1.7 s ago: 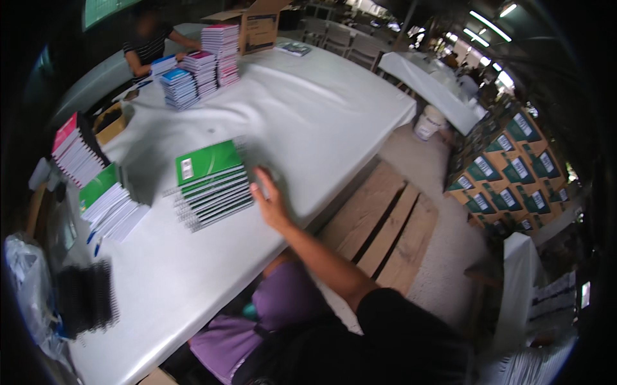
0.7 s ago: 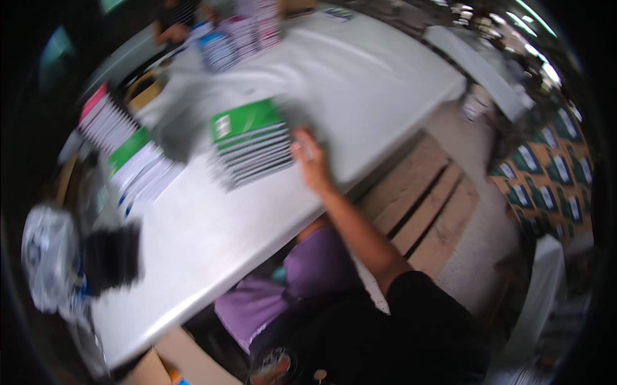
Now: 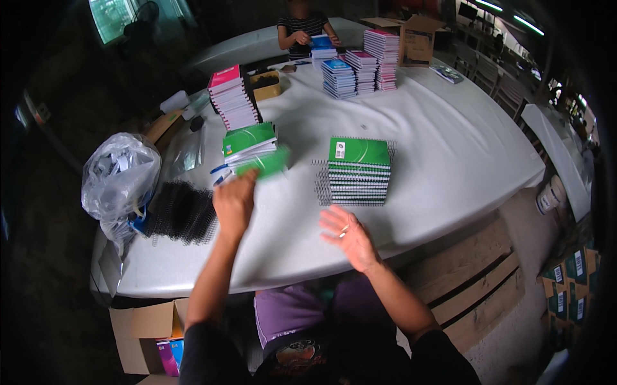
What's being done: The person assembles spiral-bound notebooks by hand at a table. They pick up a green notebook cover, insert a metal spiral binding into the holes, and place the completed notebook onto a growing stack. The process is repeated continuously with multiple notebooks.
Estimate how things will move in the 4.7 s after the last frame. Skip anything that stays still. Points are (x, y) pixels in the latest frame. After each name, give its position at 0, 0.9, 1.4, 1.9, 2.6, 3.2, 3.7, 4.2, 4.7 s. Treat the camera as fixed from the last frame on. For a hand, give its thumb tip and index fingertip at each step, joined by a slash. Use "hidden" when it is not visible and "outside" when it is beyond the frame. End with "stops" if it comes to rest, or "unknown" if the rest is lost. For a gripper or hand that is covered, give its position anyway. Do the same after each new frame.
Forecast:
green notebook: (262, 164) (303, 230) (302, 225) (300, 230) (288, 256) (269, 271) (268, 260) (269, 249) (282, 245)
black spiral coil: hidden (215, 206) (262, 223) (256, 219) (249, 242) (242, 259) (257, 254) (257, 244) (274, 230)
left hand: (249, 185)/(252, 173) (220, 209)/(215, 209) (262, 218)/(261, 228) (265, 227)/(265, 215) (269, 273)/(236, 236) (266, 272)/(224, 235) (290, 295)/(266, 260) (288, 251)/(293, 229) (289, 250)/(286, 236)
right hand: (352, 215)/(332, 208) (311, 234)/(303, 222) (310, 228)/(302, 215) (307, 232)/(301, 222) (295, 263)/(285, 250) (282, 276)/(267, 263) (279, 267)/(266, 256) (278, 254)/(277, 248) (270, 252)/(274, 250)

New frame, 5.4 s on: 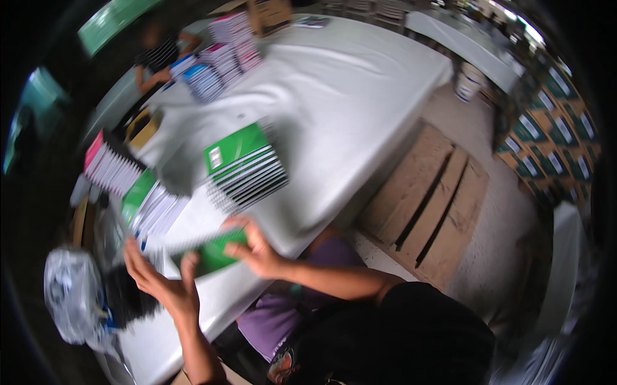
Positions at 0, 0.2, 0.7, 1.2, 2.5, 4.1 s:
green notebook: (210, 254) (187, 190) (232, 146) (223, 152) stops
green notebook: (138, 194) (138, 194) (138, 194) (141, 203) (222, 245) (222, 243)
black spiral coil: (201, 242) (194, 161) (229, 130) (221, 136) stops
left hand: (185, 251)/(131, 241) (190, 203)/(179, 189) (204, 157)/(206, 167) (147, 232)/(141, 216) (188, 267)/(183, 260) (180, 266)/(183, 264)
right hand: (228, 248)/(225, 226) (240, 176)/(245, 149) (258, 131)/(264, 134) (235, 205)/(227, 203) (229, 244)/(217, 236) (227, 242)/(218, 235)

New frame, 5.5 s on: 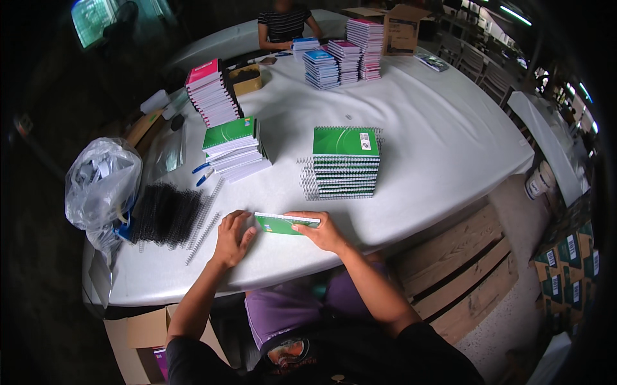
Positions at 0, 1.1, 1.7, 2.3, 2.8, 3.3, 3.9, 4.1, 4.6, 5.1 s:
green notebook: (285, 224) (288, 222) (285, 227) (268, 242) (263, 267) (262, 260) (264, 242) (266, 241) (256, 250) (353, 134)
black spiral coil: (247, 220) (249, 217) (241, 222) (234, 231) (234, 258) (242, 252) (255, 236) (254, 238) (243, 249) (349, 141)
left hand: (253, 229)/(245, 212) (248, 211)/(247, 222) (256, 226)/(254, 214) (263, 255)/(229, 215) (237, 260)/(199, 238) (279, 296)/(253, 260) (290, 272)/(276, 241) (291, 251)/(291, 233) (282, 250)/(279, 244) (318, 146)/(321, 126)
right hand: (295, 227)/(287, 216) (297, 225)/(289, 214) (295, 228)/(286, 219) (276, 252)/(265, 237) (272, 270)/(252, 259) (275, 266)/(262, 252) (275, 250)/(269, 240) (280, 248)/(277, 244) (266, 252)/(267, 248) (368, 152)/(364, 142)

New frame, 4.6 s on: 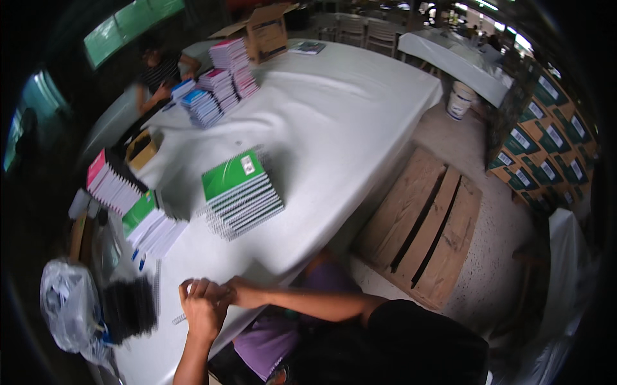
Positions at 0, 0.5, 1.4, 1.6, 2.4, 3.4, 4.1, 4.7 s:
green notebook: (207, 306) (231, 167) (237, 172) stops
green notebook: (139, 212) (139, 212) (139, 212) (146, 205) (181, 238) (223, 278) (225, 269) (222, 275)
black spiral coil: (195, 311) (229, 175) (238, 186) stops
black spiral coil: hidden hidden hidden hidden hidden (155, 281) (180, 285) (187, 282)
left hand: (230, 295)/(224, 292) (213, 190)/(207, 171) (151, 237)/(127, 223) (145, 231)/(137, 216) (190, 273)/(199, 278) (163, 288)/(154, 287) (178, 286)/(186, 292) (195, 280)/(193, 277)
right hand: (221, 302)/(221, 297) (258, 173)/(250, 166) (276, 189)/(277, 173) (250, 231)/(244, 219) (209, 276)/(193, 252) (229, 283)/(213, 277) (236, 271)/(224, 261) (234, 270)/(223, 265)

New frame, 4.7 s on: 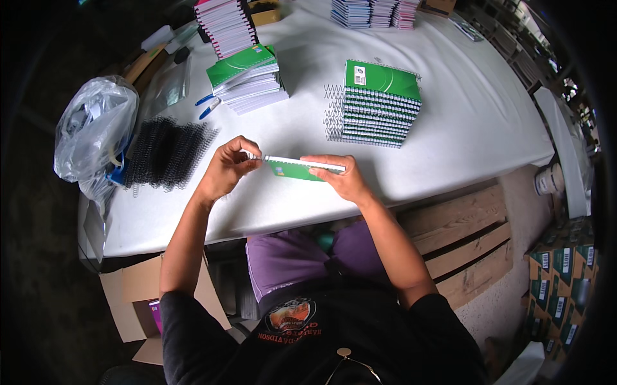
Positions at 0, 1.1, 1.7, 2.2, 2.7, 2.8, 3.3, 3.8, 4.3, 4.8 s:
green notebook: (303, 169) (294, 208) (277, 211) (269, 190) (270, 191) (269, 189) (267, 198) (391, 55) (376, 78) (381, 77)
green notebook: (240, 64) (240, 64) (240, 64) (240, 64) (240, 64) (240, 64) (240, 64) (240, 64) (240, 64) (293, 136)
black spiral coil: (253, 156) (250, 197) (246, 198) (263, 185) (256, 190) (256, 188) (256, 198) (397, 42) (388, 64) (384, 63)
left hand: (264, 158)/(262, 154) (291, 244)/(264, 199) (297, 246)/(268, 204) (312, 250)/(299, 209) (297, 196)/(298, 185) (296, 194)/(299, 181) (304, 202)/(295, 192) (396, 70)/(390, 55) (326, 63)/(327, 69) (272, 154)/(273, 140)
right hand: (311, 171)/(303, 159) (301, 208)/(288, 197) (289, 216)/(279, 197) (285, 202)/(277, 183) (281, 196)/(281, 187) (279, 196)/(279, 187) (285, 201)/(281, 190) (437, 85)/(442, 84) (420, 82)/(415, 85) (282, 181)/(284, 146)

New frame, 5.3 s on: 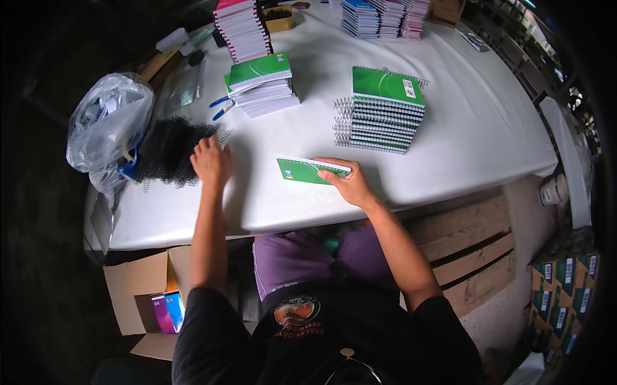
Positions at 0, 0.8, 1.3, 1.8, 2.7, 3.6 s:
green notebook: (311, 171) (317, 170) (313, 171) (295, 208) (287, 208) (290, 191)
black spiral coil: (218, 141) (272, 162) (266, 158) (246, 189) (248, 187) (271, 185)
left hand: (225, 147)/(216, 141) (271, 158)/(267, 172) (278, 167)/(275, 159) (295, 217)/(261, 166) (300, 212)/(267, 167) (313, 205)/(317, 190)
right hand: (319, 177)/(313, 164) (324, 172)/(319, 158) (321, 176)/(315, 164) (304, 211)/(296, 198) (299, 211)/(288, 194) (302, 199)/(296, 194)

